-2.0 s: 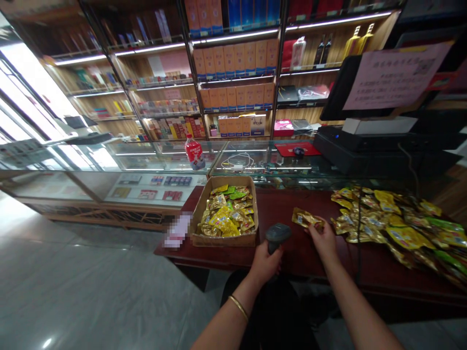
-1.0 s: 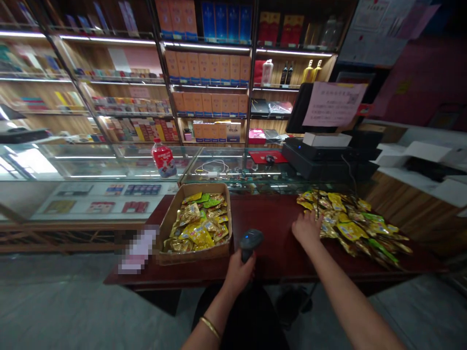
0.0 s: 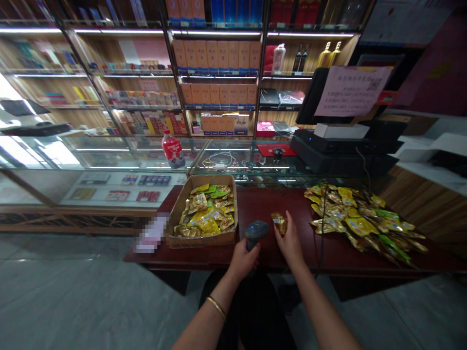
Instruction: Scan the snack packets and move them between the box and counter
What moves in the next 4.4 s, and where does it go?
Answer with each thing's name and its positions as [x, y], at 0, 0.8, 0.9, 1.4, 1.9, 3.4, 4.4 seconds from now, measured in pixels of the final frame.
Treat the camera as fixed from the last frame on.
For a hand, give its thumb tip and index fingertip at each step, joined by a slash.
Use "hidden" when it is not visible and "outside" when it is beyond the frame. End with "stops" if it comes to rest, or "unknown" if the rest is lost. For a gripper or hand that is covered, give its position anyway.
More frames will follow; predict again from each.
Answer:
gold snack packet: [325, 226] [325, 226] [325, 226] [325, 226] [325, 226] [305, 220] [290, 224]
right hand: [277, 227]/[287, 212] [279, 226]/[283, 217] [278, 227]/[282, 219] [276, 227]/[281, 220] [275, 227]/[282, 220] [290, 231]/[296, 222] [287, 228]/[301, 215]

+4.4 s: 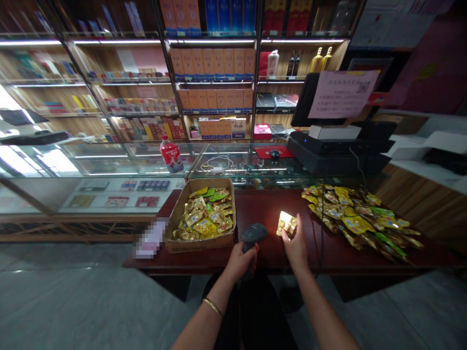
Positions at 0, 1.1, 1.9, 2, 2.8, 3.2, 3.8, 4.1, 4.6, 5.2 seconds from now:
gold snack packet: [287, 225] [197, 212] hidden hidden hidden hidden hidden hidden hidden hidden
gold snack packet: hidden hidden [315, 209] [308, 210] [292, 221] [288, 219] [285, 218] [284, 219] [236, 204] hidden
right hand: [284, 229]/[298, 215] [203, 209]/[204, 203] [296, 215]/[304, 207] [293, 217]/[297, 209] [295, 213]/[298, 209] [292, 217]/[293, 206] [292, 218]/[291, 206] [291, 219]/[289, 209] [243, 196]/[245, 191] [275, 194]/[279, 190]

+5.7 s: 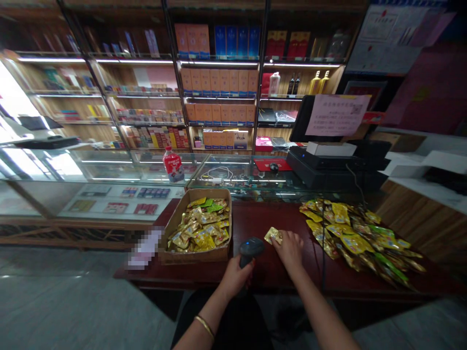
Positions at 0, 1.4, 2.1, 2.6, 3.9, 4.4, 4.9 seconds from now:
yellow snack packet: hidden hidden [281, 230] [279, 227] [274, 228] [248, 209] [198, 204]
right hand: [275, 235]/[279, 232] [231, 202]/[233, 198] [267, 240]/[277, 230] [279, 233]/[283, 227] [278, 232]/[278, 228] [251, 212]/[252, 208] [253, 209]/[257, 204]

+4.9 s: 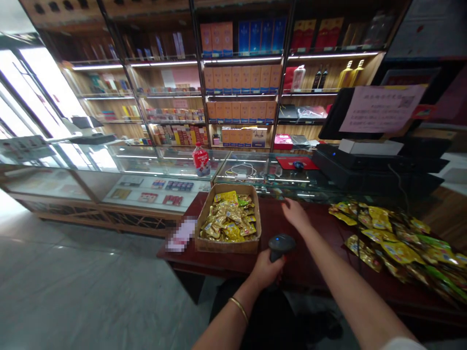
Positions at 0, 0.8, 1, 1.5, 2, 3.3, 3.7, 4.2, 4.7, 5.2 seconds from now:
gold snack packet: [363, 252] [307, 241] [307, 241] [310, 241] [305, 221] hidden hidden hidden hidden hidden
yellow snack packet: hidden hidden hidden hidden hidden [316, 227] [304, 232] [306, 231] [306, 232] [298, 223]
right hand: [282, 205]/[285, 201] [312, 249]/[310, 235] [312, 249]/[316, 239] [311, 245]/[319, 241] [302, 225]/[309, 222] [315, 236]/[320, 229] [318, 237]/[320, 228] [308, 238]/[310, 230] [307, 238]/[308, 231] [298, 224]/[298, 216]

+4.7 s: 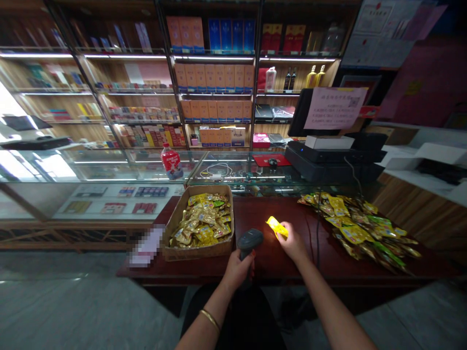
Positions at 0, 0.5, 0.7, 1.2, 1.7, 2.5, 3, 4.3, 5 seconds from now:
gray handheld barcode scanner: [250, 241] [249, 241] [249, 241] [250, 242] [250, 239] [255, 245] [259, 251] [256, 245] [256, 248]
yellow snack packet: [277, 227] [270, 219] [228, 207] hidden hidden hidden hidden hidden hidden
gold snack packet: hidden hidden hidden hidden [296, 205] [295, 231] [292, 230] hidden hidden
left hand: [257, 251]/[253, 259] [257, 248]/[254, 256] [257, 249]/[253, 254] [256, 249]/[253, 256] [257, 249]/[253, 255] [261, 256]/[257, 258] [264, 262]/[259, 267] [261, 257]/[258, 260] [260, 259]/[257, 262]
right hand: [279, 233]/[280, 225] [269, 220]/[270, 212] [229, 205]/[230, 200] [275, 198]/[279, 194] [285, 215]/[288, 209] [296, 227]/[297, 225] [296, 228]/[295, 223] unknown

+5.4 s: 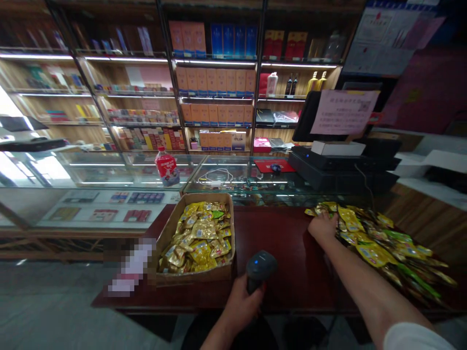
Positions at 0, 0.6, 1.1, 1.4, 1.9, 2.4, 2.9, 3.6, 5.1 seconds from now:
gold snack packet: hidden [285, 243] [285, 244] [283, 245] [282, 244] [282, 246] [282, 246] [257, 222] hidden
small yellow snack packet: [312, 212] [312, 212] [312, 212] [312, 212] [312, 212] [312, 212] [312, 212] [312, 212] [291, 251]
right hand: [311, 221]/[306, 218] [292, 252]/[292, 241] [291, 248]/[289, 234] [288, 246]/[289, 236] [286, 244]/[289, 235] [285, 243]/[288, 235] [289, 250]/[289, 236] [259, 224]/[265, 215] [288, 252]/[293, 235]

